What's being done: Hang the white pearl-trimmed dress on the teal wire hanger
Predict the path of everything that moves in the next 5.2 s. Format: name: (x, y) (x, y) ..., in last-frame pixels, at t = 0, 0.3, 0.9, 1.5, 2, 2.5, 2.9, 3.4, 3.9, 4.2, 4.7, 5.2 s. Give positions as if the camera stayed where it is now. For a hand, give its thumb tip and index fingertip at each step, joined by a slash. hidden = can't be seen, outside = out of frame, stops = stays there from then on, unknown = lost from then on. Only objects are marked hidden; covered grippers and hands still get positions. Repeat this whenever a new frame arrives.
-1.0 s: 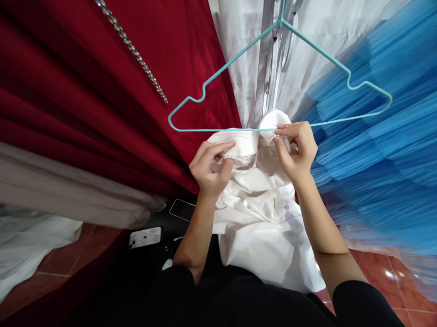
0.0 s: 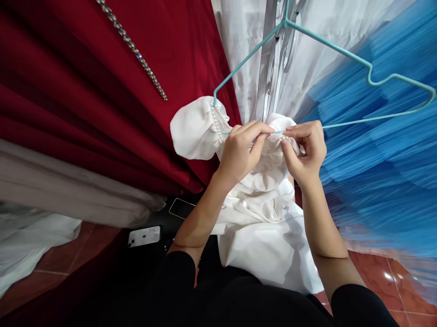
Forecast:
teal wire hanger: (290, 82) (284, 81) (274, 79) (277, 80) (276, 79) (279, 80) (270, 80) (274, 80) (273, 80) (267, 77) (261, 78) (271, 79)
left hand: (264, 132)/(274, 137) (253, 135)/(268, 138) (249, 135)/(264, 139) (250, 135)/(265, 138) (230, 126)/(246, 134) (154, 88)/(151, 95) (243, 152)/(249, 156) (245, 137)/(259, 132) (244, 140)/(255, 135) (240, 137)/(248, 135) (237, 135)/(245, 134) (242, 137)/(252, 135)
right hand: (283, 138)/(282, 137) (333, 140)/(332, 144) (375, 81)/(375, 69) (323, 116)/(350, 83) (273, 132)/(268, 130) (273, 130)/(268, 129) (266, 130)/(262, 131) (303, 134)/(304, 122) (382, 88)/(377, 77) (380, 89)/(370, 85) (368, 113)/(374, 111) (337, 139)/(339, 139)

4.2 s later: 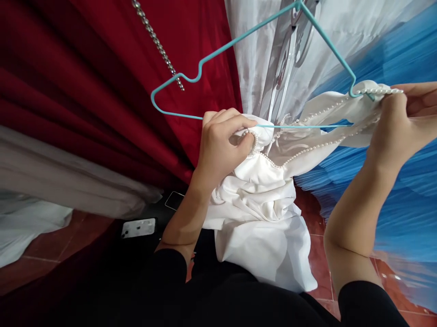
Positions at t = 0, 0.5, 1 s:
right hand: (393, 93)/(383, 88) (376, 117)/(383, 115) (345, 142)/(347, 142)

